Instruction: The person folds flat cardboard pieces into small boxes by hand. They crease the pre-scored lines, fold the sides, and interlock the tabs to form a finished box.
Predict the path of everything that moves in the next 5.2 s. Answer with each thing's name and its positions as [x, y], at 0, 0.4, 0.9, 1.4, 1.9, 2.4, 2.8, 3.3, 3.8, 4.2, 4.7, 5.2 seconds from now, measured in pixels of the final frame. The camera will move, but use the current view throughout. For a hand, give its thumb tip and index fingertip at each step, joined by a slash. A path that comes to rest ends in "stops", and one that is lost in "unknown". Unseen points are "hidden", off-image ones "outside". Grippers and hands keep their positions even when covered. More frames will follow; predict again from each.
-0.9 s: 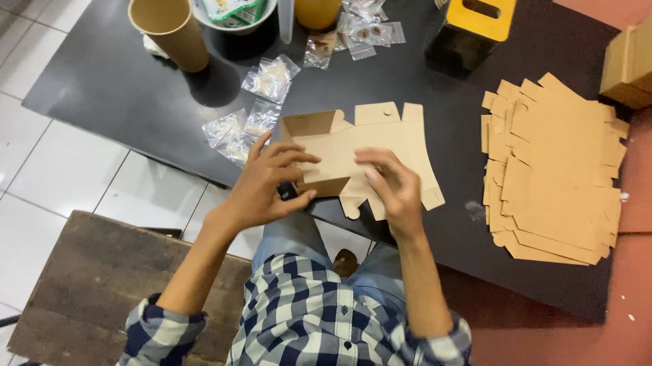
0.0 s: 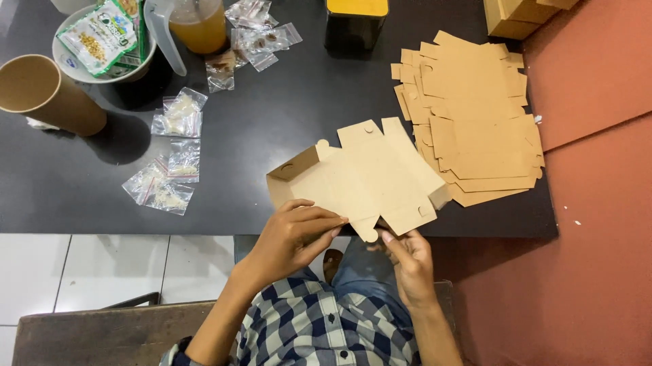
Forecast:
partly folded brown cardboard box: [357, 181] [362, 157] [305, 187] [320, 189] [323, 192] [323, 191] [319, 192] [316, 191] [333, 167] [314, 180] [312, 166] [311, 169]
left hand: [337, 232]/[348, 222] [340, 222]/[353, 220] [351, 217]/[337, 224] [311, 199]/[305, 194] [361, 217]/[348, 196] [363, 212]/[347, 184] [364, 210]/[347, 180] [359, 206]/[345, 180] [342, 267]/[343, 218] [329, 227]/[337, 221] [332, 181]/[336, 173] [340, 188]/[340, 188]
right hand: [383, 235]/[381, 218] [368, 219]/[374, 193] [389, 202]/[380, 196] [373, 201]/[375, 208] [373, 204]/[385, 207] [367, 206]/[381, 213] [375, 206]/[389, 186] [336, 239]/[378, 176] [396, 166]/[374, 155] [377, 141]/[350, 139] [359, 198]/[361, 186] [352, 194]/[356, 192]

